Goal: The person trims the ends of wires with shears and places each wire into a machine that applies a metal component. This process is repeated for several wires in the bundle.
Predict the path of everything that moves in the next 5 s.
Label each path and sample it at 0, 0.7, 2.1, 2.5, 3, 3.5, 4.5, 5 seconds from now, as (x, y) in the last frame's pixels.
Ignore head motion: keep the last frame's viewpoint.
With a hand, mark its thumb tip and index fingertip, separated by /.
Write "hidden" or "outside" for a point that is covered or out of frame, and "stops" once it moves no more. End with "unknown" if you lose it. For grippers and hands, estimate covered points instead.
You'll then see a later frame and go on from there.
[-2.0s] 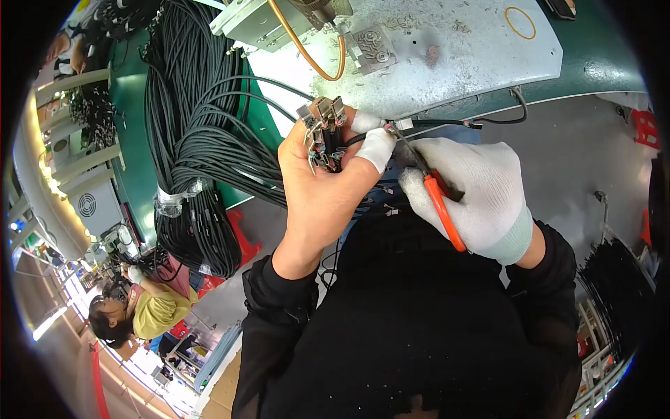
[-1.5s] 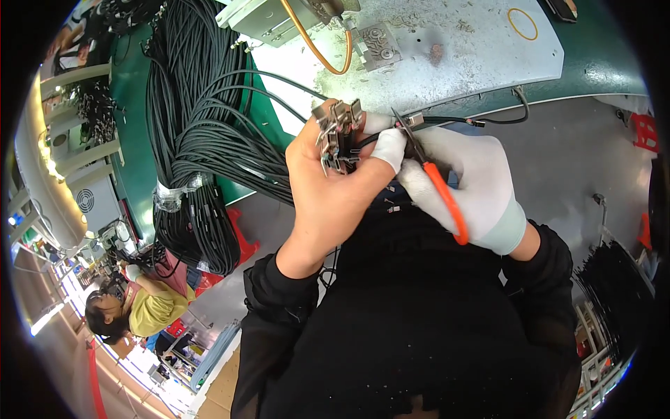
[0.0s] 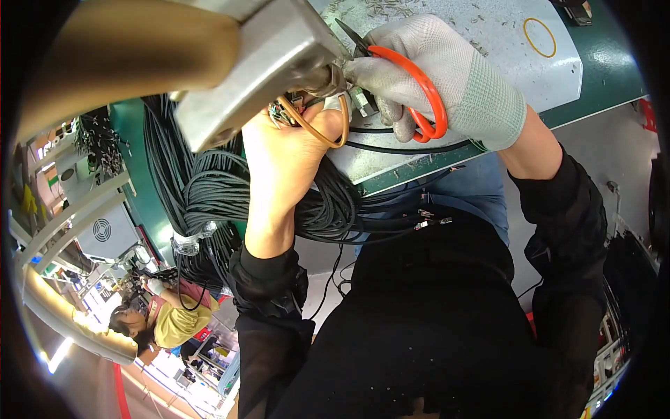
orange-handled shears: (405, 73) (455, 218) (451, 261) (428, 236) (429, 242) (416, 85) (406, 77) (499, 143)
bundle of black cables with metal plugs: (291, 115) (362, 222) (366, 267) (343, 223) (331, 201) (285, 114) (287, 118) (279, 178)
black cable with metal plug: hidden (397, 205) (404, 209) (402, 189) (398, 186) (340, 81) (341, 83) (455, 131)
left hand: (325, 99)/(325, 97) (398, 230)/(401, 212) (401, 231)/(385, 230) (391, 214)/(368, 197) (383, 195)/(369, 187) (325, 94)/(322, 102) (336, 97)/(326, 95) (312, 179)/(321, 170)
right hand: (350, 71)/(381, 95) (429, 202)/(436, 175) (418, 249)/(431, 235) (427, 203)/(425, 183) (408, 231)/(416, 227) (367, 102)/(391, 77) (365, 101)/(382, 85) (454, 135)/(462, 124)

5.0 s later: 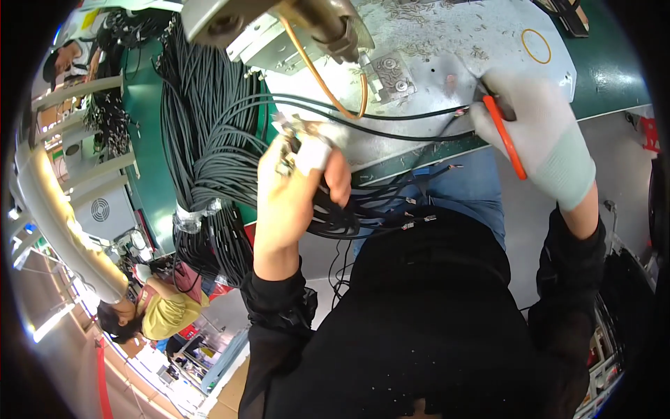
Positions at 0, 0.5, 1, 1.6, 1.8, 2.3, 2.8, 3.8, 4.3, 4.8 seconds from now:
orange-handled shears: (498, 124) (463, 183) (482, 194) (449, 217) (461, 231) (455, 222) (465, 160) (415, 60) (415, 59) (506, 151)
bundle of black cables with metal plugs: (293, 149) (344, 195) (366, 209) (368, 194) (371, 216) (380, 205) (299, 143) (302, 95) (301, 90) (282, 154)
black cable with metal plug: hidden (398, 181) (421, 197) (421, 162) (419, 170) (424, 160) (342, 122) (357, 65) (357, 65) (451, 153)
left hand: (325, 151)/(335, 145) (383, 194)/(371, 169) (407, 214)/(397, 196) (408, 185)/(389, 179) (411, 187)/(391, 169) (408, 184)/(391, 170) (334, 139)/(330, 131) (347, 94)/(339, 72) (347, 91)/(344, 85) (306, 140)/(330, 160)
right hand: (458, 115)/(465, 108) (425, 185)/(430, 176) (451, 199)/(446, 196) (446, 195)/(450, 175) (432, 224)/(443, 213) (436, 205)/(455, 198) (427, 153)/(440, 157) (368, 68)/(385, 75) (374, 62)/(388, 74) (475, 146)/(476, 154)

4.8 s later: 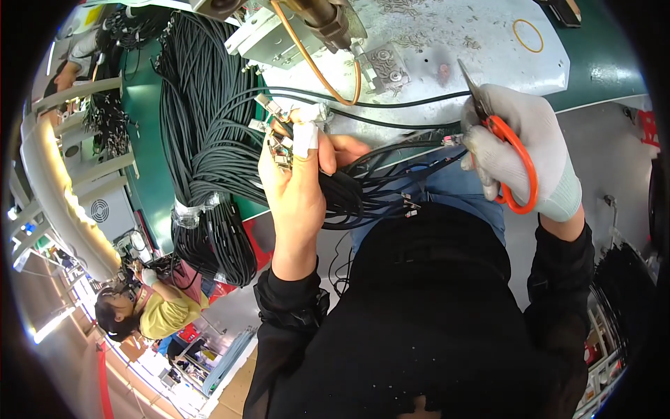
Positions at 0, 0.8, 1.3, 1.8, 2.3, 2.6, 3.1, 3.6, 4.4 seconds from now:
orange-handled shears: (505, 138) (450, 191) (486, 224) (445, 212) (451, 218) (451, 230) (445, 222) (432, 201) (414, 52)
bundle of black cables with metal plugs: (283, 141) (292, 198) (390, 249) (328, 184) (344, 192) (358, 213) (346, 185) (337, 153) (294, 82)
black cable with metal plug: hidden hidden (433, 203) (406, 176) (409, 156) (410, 161) (415, 160) (396, 153) (355, 60)
left hand: (307, 128)/(330, 149) (335, 190)/(326, 157) (396, 216)/(409, 215) (393, 196)/(390, 179) (406, 178)/(382, 156) (403, 187)/(377, 162) (398, 178)/(384, 151) (378, 154)/(372, 144) (344, 74)/(340, 76)
right hand: (474, 133)/(475, 142) (449, 173)/(456, 164) (450, 217)/(455, 225) (436, 197)/(437, 175) (433, 209)/(436, 188) (421, 216)/(425, 199) (423, 203)/(426, 186) (409, 190)/(414, 189) (372, 53)/(397, 79)

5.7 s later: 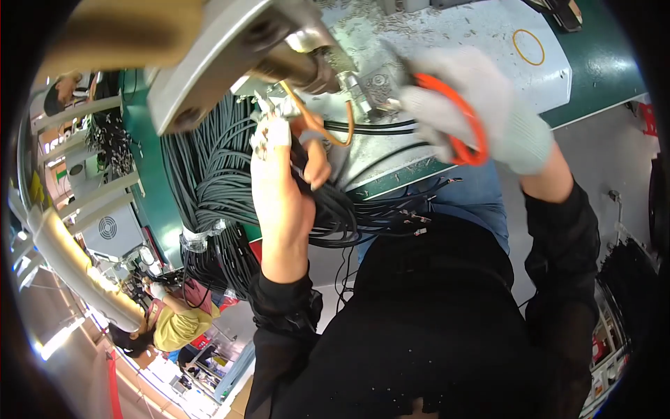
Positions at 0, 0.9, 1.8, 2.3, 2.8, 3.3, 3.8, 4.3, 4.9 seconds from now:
orange-handled shears: (445, 100) (487, 199) (490, 247) (474, 221) (475, 246) (458, 238) (464, 144) (409, 77) (408, 78)
bundle of black cables with metal plugs: (274, 128) (362, 238) (388, 260) (349, 215) (359, 218) (363, 214) (295, 156) (289, 110) (295, 124)
black cable with metal plug: hidden (388, 219) (435, 221) (427, 197) (429, 197) (429, 180) (340, 131) (347, 85) (351, 88)
left hand: (306, 130)/(313, 127) (401, 223)/(378, 207) (418, 243)/(422, 239) (412, 214)/(400, 202) (418, 210)/(401, 195) (415, 200)/(395, 196) (342, 146)/(335, 138) (331, 102)/(329, 97) (334, 109)/(335, 102)
right hand: (410, 101)/(422, 112) (444, 204)/(441, 208) (457, 242)/(454, 251) (454, 212)/(471, 186) (463, 233)/(467, 215) (444, 220)/(450, 205) (429, 136)/(446, 152) (358, 83)/(379, 94) (362, 79)/(385, 98)

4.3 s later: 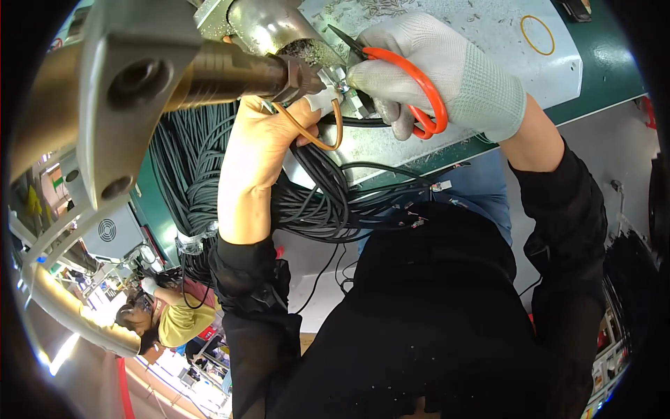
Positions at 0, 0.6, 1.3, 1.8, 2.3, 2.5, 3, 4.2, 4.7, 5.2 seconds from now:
orange-handled shears: (402, 71) (401, 73) (427, 102) (441, 222) (474, 205) (446, 220) (444, 237) (449, 231) (458, 238) (432, 226)
bundle of black cables with metal plugs: (274, 110) (281, 125) (285, 142) (365, 238) (355, 246) (324, 221) (371, 242) (351, 220) (328, 221) (332, 215)
black cable with metal plug: (335, 82) (339, 84) (370, 114) hidden hidden hidden hidden hidden hidden hidden
black cable with metal plug: hidden hidden hidden hidden (407, 212) (393, 186) (404, 185) (405, 167) (402, 176) (400, 176)
left hand: (319, 100)/(317, 95) (322, 107)/(324, 99) (315, 139)/(328, 126) (399, 234)/(398, 208) (396, 215)/(378, 210) (384, 204)/(362, 200) (400, 204)/(385, 197) (405, 219)/(389, 184) (395, 201)/(368, 180) (389, 194)/(372, 177)
right hand: (345, 80)/(370, 89) (349, 76)/(375, 95) (381, 108)/(404, 128) (427, 208)/(435, 178) (433, 208)/(437, 215) (438, 195)/(441, 182) (420, 224)/(427, 205) (435, 196)/(430, 177) (415, 249)/(413, 237) (418, 211)/(420, 184)

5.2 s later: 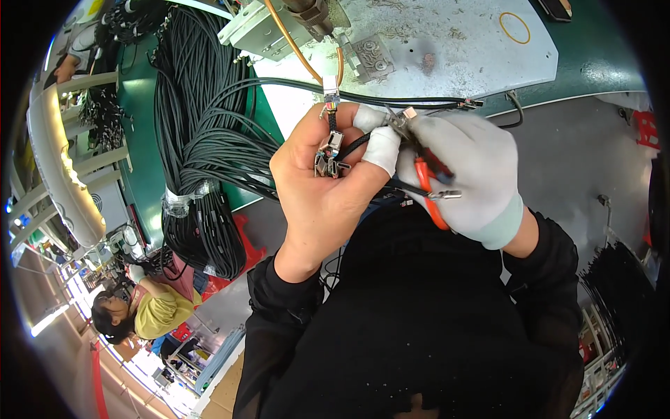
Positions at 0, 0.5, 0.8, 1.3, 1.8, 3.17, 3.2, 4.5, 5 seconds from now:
orange-handled shears: (427, 174) (521, 149) (415, 88) (403, 42) (397, 36) (469, 138) (470, 140) (481, 155) (463, 173)
bundle of black cables with metal plugs: (331, 153) (318, 142) (297, 89) (296, 63) (292, 64) (374, 184) (373, 186) (377, 192) (366, 192)
black cable with metal plug: (398, 118) (367, 113) (332, 59) (346, 44) (345, 41) hidden hidden hidden hidden
black cable with metal plug: hidden hidden hidden hidden hidden (410, 156) (409, 154) (423, 137) (415, 167)
left hand: (387, 135)/(372, 118) (361, 123)/(352, 115) (329, 77)/(332, 85) (336, 58)/(333, 62) (333, 64)/(334, 58) (394, 173)/(397, 144) (394, 174)/(395, 144) (398, 177)/(418, 138) (406, 183)/(397, 149)
right hand: (413, 161)/(415, 131) (461, 148)/(450, 135) (387, 79)/(389, 78) (360, 37)/(378, 58) (352, 39)/(371, 53) (423, 129)/(435, 150) (426, 136)/(437, 157) (442, 140)/(451, 167) (434, 160)/(435, 160)

